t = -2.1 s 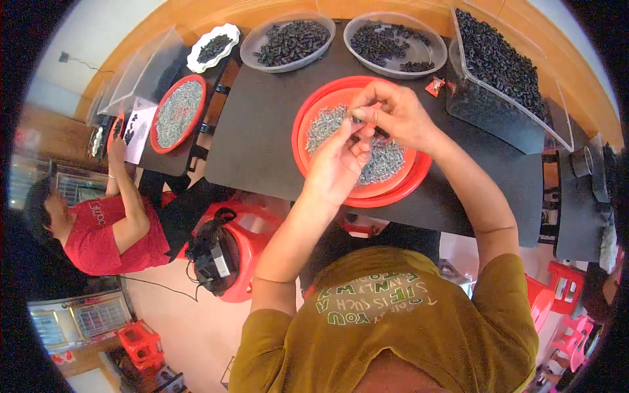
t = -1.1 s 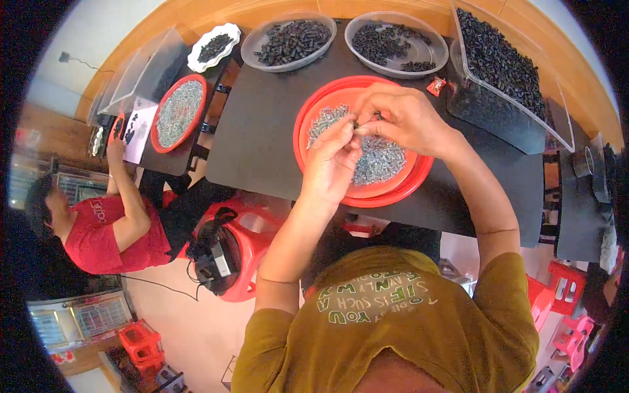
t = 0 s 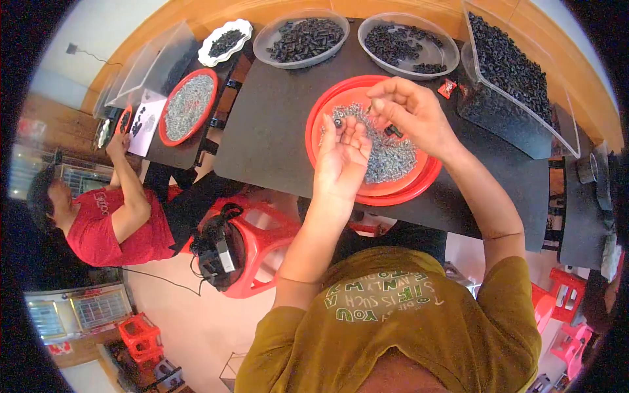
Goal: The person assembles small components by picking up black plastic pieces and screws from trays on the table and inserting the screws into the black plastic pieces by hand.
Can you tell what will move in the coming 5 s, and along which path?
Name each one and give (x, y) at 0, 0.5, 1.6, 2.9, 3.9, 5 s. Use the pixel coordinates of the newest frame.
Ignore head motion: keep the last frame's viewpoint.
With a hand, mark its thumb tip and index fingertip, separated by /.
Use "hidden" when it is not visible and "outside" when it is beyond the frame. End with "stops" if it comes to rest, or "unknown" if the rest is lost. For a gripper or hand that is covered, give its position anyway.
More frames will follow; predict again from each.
black plastic sleeve: (338, 123) (352, 125) (361, 123) (362, 126) (358, 129) hidden
small silver screw: (370, 108) (359, 118) hidden hidden hidden hidden
left hand: (326, 118)/(342, 118) (341, 121)/(350, 118) (346, 125)/(352, 115) (346, 127)/(352, 116) (349, 134)/(349, 124) (359, 92)/(361, 86)
right hand: (377, 106)/(369, 98) (371, 117)/(361, 116) (375, 132)/(374, 124) (374, 139)/(374, 130) (367, 138)/(367, 120) (388, 114)/(388, 109)

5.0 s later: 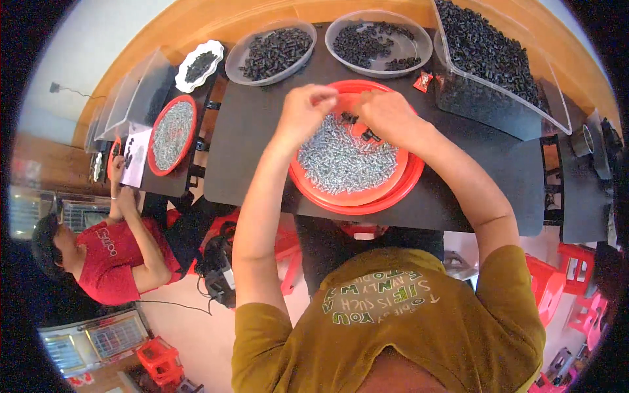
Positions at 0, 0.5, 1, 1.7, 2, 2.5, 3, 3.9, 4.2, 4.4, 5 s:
small silver screw: hidden hidden hidden hidden hidden (335, 128) (337, 127) (330, 136) (333, 138) (332, 141) hidden
left hand: (333, 100)/(335, 93) (339, 115)/(340, 109) (324, 129)/(325, 121) (320, 134)/(319, 124) (325, 136)/(323, 124) (330, 131)/(333, 128) (324, 132)/(333, 135) (316, 131)/(317, 122) (319, 133)/(322, 123) (320, 137)/(324, 127) (313, 141)/(313, 133)
right hand: (365, 118)/(364, 113) (367, 134)/(367, 130) (359, 135)/(359, 129) (354, 140)/(352, 134) (351, 133)/(352, 126) (347, 136)/(349, 130) (350, 129)/(346, 121) (347, 139)/(343, 132) (346, 138)/(344, 128) (342, 141)/(342, 131) (374, 66)/(371, 60)

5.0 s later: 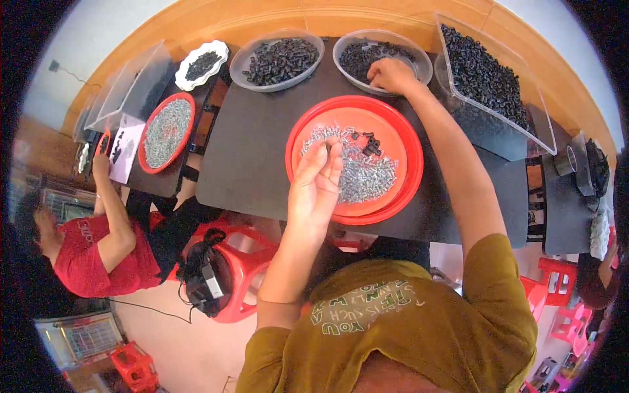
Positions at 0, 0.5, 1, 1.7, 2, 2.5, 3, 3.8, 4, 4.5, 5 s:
black plastic sleeve: (327, 146) (329, 142) (349, 139) (354, 149) (351, 147) (360, 148) (352, 145) hidden hidden hidden hidden
small black plastic cap: hidden (355, 106) (356, 144) (358, 151) (355, 151) (363, 150) hidden hidden hidden hidden hidden
left hand: (320, 150)/(320, 142) (320, 145)/(324, 137) (336, 141)/(344, 133) (343, 151)/(343, 141) (340, 150)/(340, 142) (346, 149)/(347, 140) (342, 149)/(341, 144) (288, 65)/(275, 63) (297, 94)/(297, 89) (299, 106)/(301, 102) (316, 113)/(317, 108)
right hand: (375, 83)/(373, 77) (361, 103)/(356, 97) (364, 148)/(362, 139) (363, 153)/(364, 150) (361, 158)/(361, 154) (367, 152)/(367, 147) (358, 146)/(361, 135) (362, 117)/(355, 121) (379, 82)/(376, 81) (368, 84)/(366, 82) (364, 72)/(367, 69)

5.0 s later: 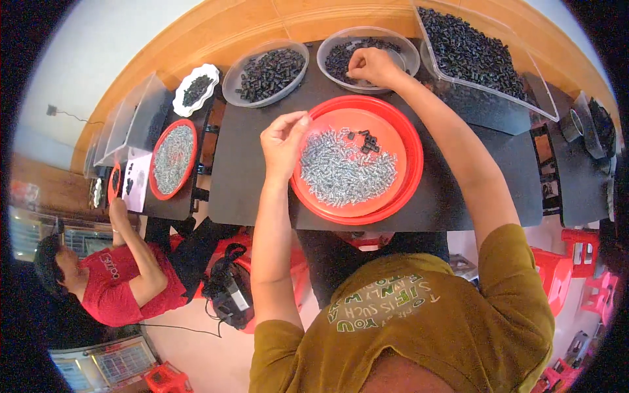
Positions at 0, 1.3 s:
left hand: (308, 121)/(308, 116) (319, 128)/(322, 120)
right hand: (351, 72)/(353, 68) (362, 130)/(361, 126)

